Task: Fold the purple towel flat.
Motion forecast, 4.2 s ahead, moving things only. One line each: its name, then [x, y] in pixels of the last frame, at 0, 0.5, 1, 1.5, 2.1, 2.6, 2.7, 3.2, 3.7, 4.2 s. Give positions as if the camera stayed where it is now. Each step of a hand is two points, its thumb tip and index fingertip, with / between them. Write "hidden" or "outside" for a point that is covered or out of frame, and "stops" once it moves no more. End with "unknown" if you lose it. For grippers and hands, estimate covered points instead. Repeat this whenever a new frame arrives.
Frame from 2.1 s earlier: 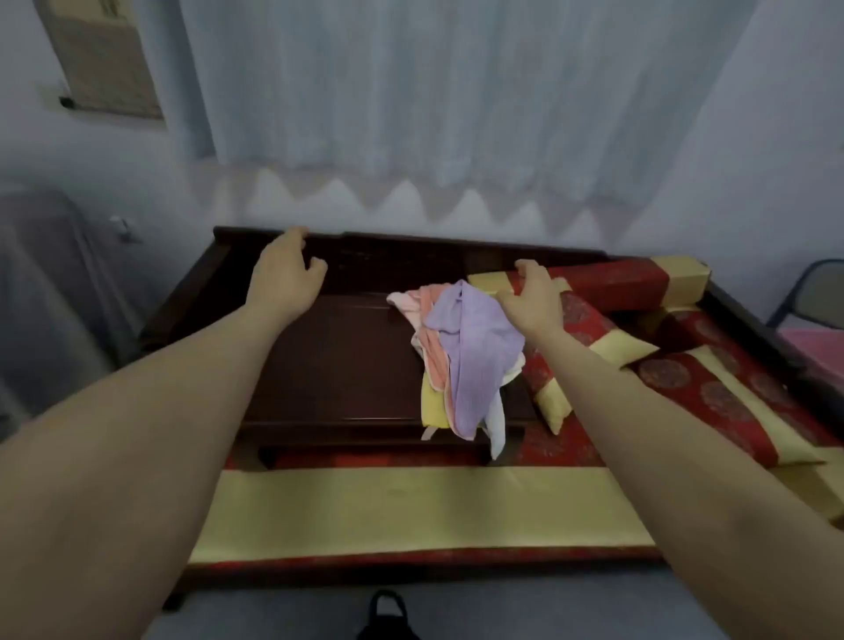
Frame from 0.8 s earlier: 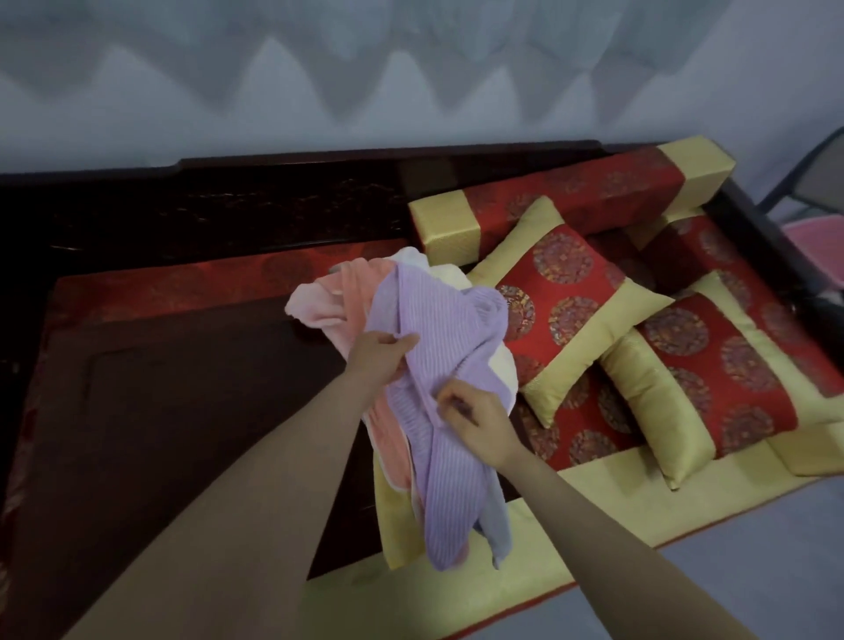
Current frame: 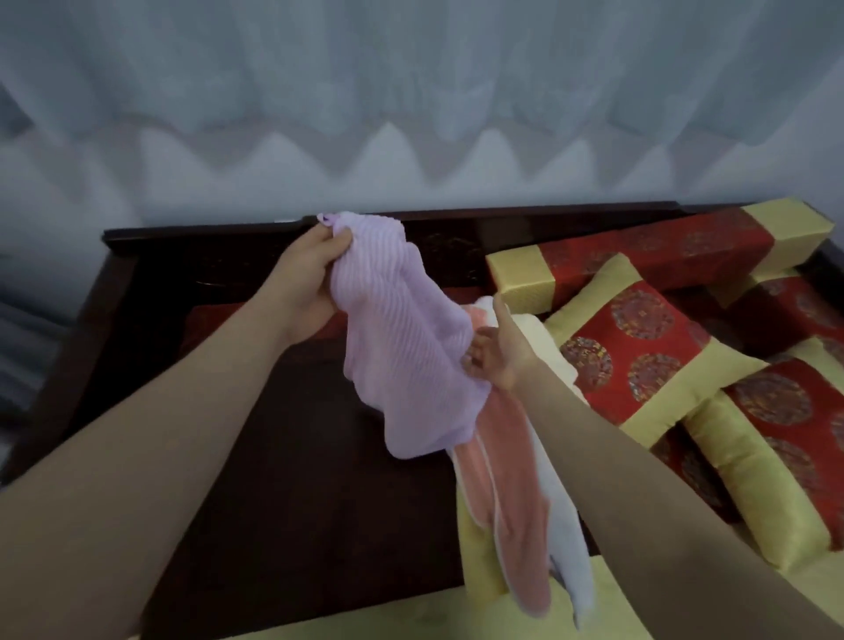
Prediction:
purple ribbed towel: [406, 343] [188, 222] [272, 469] [299, 484] [269, 470] [303, 491] [306, 491] [305, 473] [223, 210] [240, 397]
left hand: [352, 235]/[372, 223] [22, 90]/[12, 99] [166, 524]/[176, 530] [215, 393]/[220, 383] [198, 395]/[201, 393] [244, 404]/[234, 402] [244, 403]/[237, 402] [248, 390]/[227, 395] [114, 179]/[94, 168] [120, 477]/[118, 458]
right hand: [490, 294]/[460, 324] [389, 170]/[389, 181] [383, 541]/[379, 527] [344, 380]/[355, 374] [346, 379]/[355, 390] [402, 408]/[406, 410] [401, 401]/[406, 404] [401, 375]/[409, 377] [377, 156]/[389, 154] [372, 409]/[377, 416]

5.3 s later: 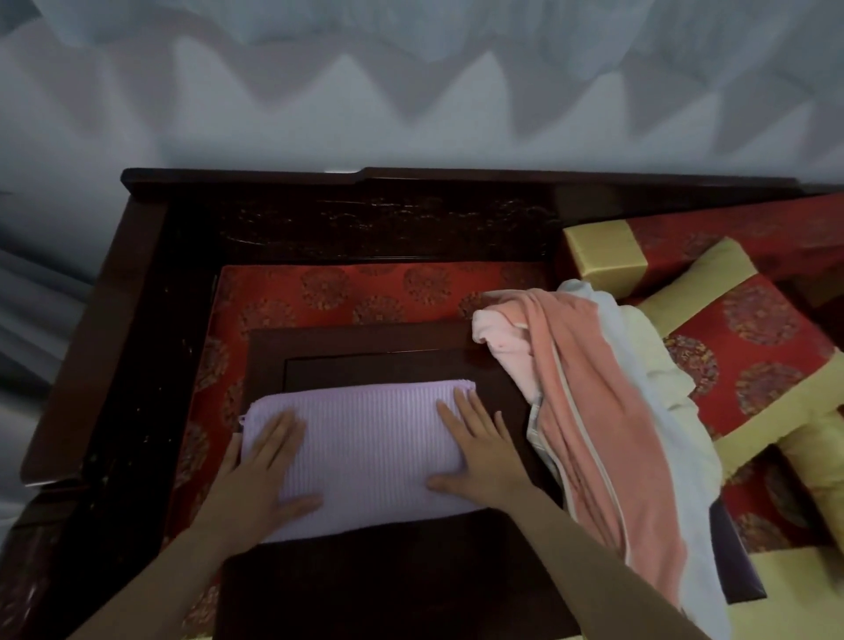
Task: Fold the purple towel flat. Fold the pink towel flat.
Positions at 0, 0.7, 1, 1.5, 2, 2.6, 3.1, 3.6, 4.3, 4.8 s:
purple ribbed towel: [365, 457] [343, 432] stops
salmon-pink towel with white trim: [607, 442] [606, 436] [623, 425] [605, 363] [534, 365] [764, 318] [655, 498] [612, 488] [600, 468] [615, 504]
left hand: [319, 497]/[295, 422] [526, 398]/[522, 388] [583, 362]/[584, 369] [580, 270]/[621, 277] [493, 299]/[508, 237] [483, 199]/[479, 154] [489, 599]/[522, 574] [517, 381]/[522, 377] [525, 324]/[521, 329] [546, 457]/[542, 451]
right hand: [429, 482]/[443, 398] [607, 380]/[621, 379] [627, 363]/[637, 384] [624, 333]/[636, 331] [591, 223]/[583, 246] outside [775, 546]/[806, 587] [703, 375]/[702, 385] [667, 402]/[655, 361] [706, 477]/[680, 442]

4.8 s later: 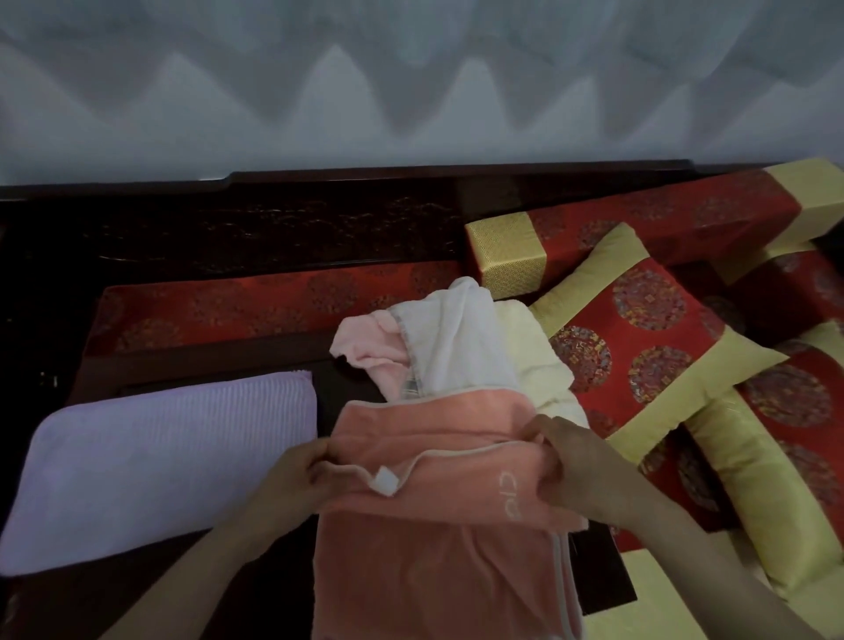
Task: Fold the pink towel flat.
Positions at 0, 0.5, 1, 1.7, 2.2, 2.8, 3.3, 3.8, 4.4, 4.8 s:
salmon-pink towel with white trim: [442, 521] [441, 509] [445, 503] [518, 295] [479, 172] [513, 514] [471, 471] [473, 472] [480, 467] [403, 420]
left hand: [365, 476]/[362, 469] [327, 409]/[325, 409] [370, 430]/[382, 406] [313, 235]/[310, 213] outside [342, 511]/[347, 515] [370, 408]/[372, 412] [396, 478]/[384, 496] [413, 499]/[399, 490] [261, 398]/[258, 364]
right hand: [543, 481]/[519, 445] [515, 393]/[515, 390] [525, 395]/[532, 392] [781, 187]/[778, 175] [778, 32]/[838, 5] [696, 508]/[709, 504] [567, 391]/[569, 396] [556, 434]/[549, 445] [567, 403]/[576, 394] [516, 343]/[517, 327]

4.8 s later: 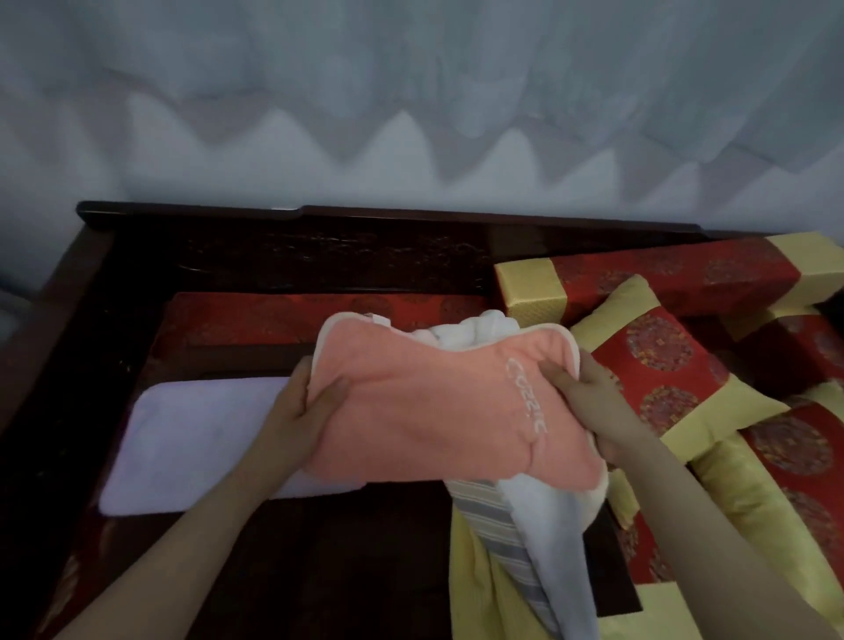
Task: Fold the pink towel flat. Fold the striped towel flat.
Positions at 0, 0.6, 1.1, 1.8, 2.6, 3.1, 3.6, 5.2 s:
salmon-pink towel with white trim: [448, 409] [205, 450] [215, 449] [130, 465] stops
grey striped towel with white back: [527, 528] [527, 528] [527, 528] [502, 446] [527, 443] [641, 388] [496, 400] [174, 264]
left hand: [349, 375]/[349, 349] [113, 458]/[101, 461] [131, 456]/[116, 455] [433, 415]/[435, 417] [484, 386]/[477, 404] [454, 306]/[440, 352] [384, 366]/[398, 379] unknown
right hand: [543, 354]/[543, 343] [306, 427]/[339, 398] [338, 432]/[345, 416] [521, 406]/[535, 397] [519, 403]/[508, 369] [572, 255]/[554, 216] [554, 197]/[525, 195] [464, 279]/[451, 265]

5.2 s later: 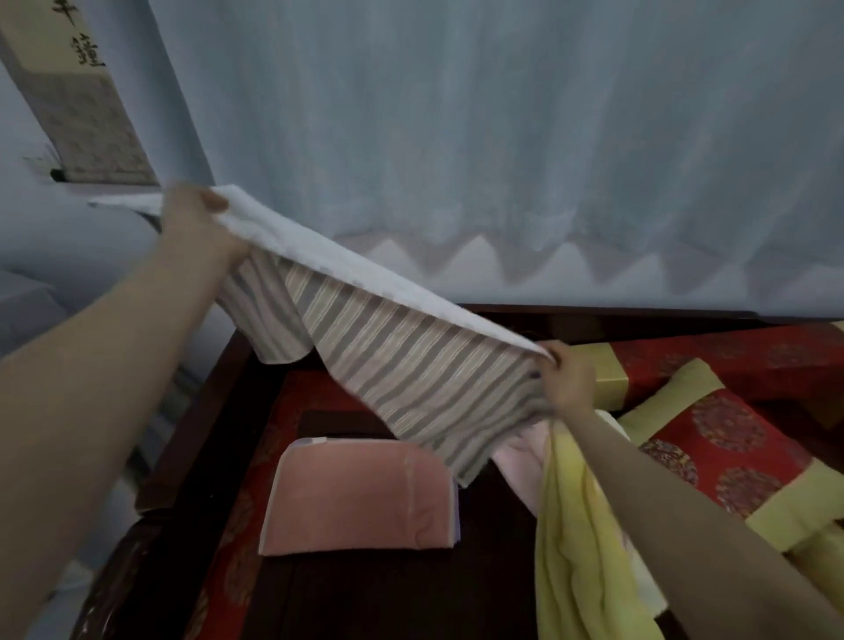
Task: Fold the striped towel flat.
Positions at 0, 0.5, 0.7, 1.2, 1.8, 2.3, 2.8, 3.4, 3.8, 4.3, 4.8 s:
grey striped towel with white back: [382, 350] [399, 478] [420, 532] [435, 524] [436, 527] [428, 524] [402, 524] [405, 516] [388, 458] [411, 291] [412, 439]
right hand: [546, 361]/[536, 351] [581, 555]/[592, 556] [619, 624]/[601, 628] [543, 540]/[541, 530] [460, 505]/[463, 503] [452, 511]/[449, 505] [455, 439]/[452, 442] [431, 437]/[423, 443] [458, 356]/[456, 360] [537, 233]/[535, 236] [548, 405]/[546, 428]

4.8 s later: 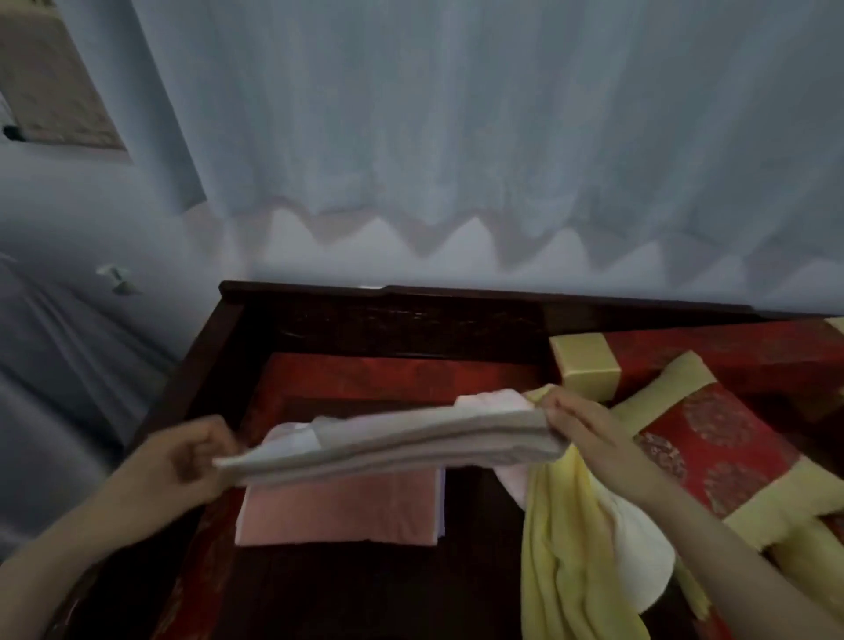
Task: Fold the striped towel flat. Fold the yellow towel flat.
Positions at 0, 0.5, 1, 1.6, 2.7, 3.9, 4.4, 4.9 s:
grey striped towel with white back: [396, 442] [397, 511] [397, 510] [343, 470] [349, 499] stops
yellow towel: [570, 534] [570, 534] [570, 534] [570, 534] [574, 523] [515, 383] [445, 473] [438, 479]
left hand: [248, 480]/[233, 473] [304, 466]/[307, 467] [341, 487]/[335, 490] [267, 445]/[258, 461] [525, 436]/[523, 444] unknown
right hand: [544, 405]/[540, 430] [505, 478]/[500, 488] [466, 508]/[479, 509] [430, 454]/[440, 461] [553, 471]/[562, 477] [730, 471]/[745, 503] [586, 567]/[591, 549] [529, 605]/[512, 604]

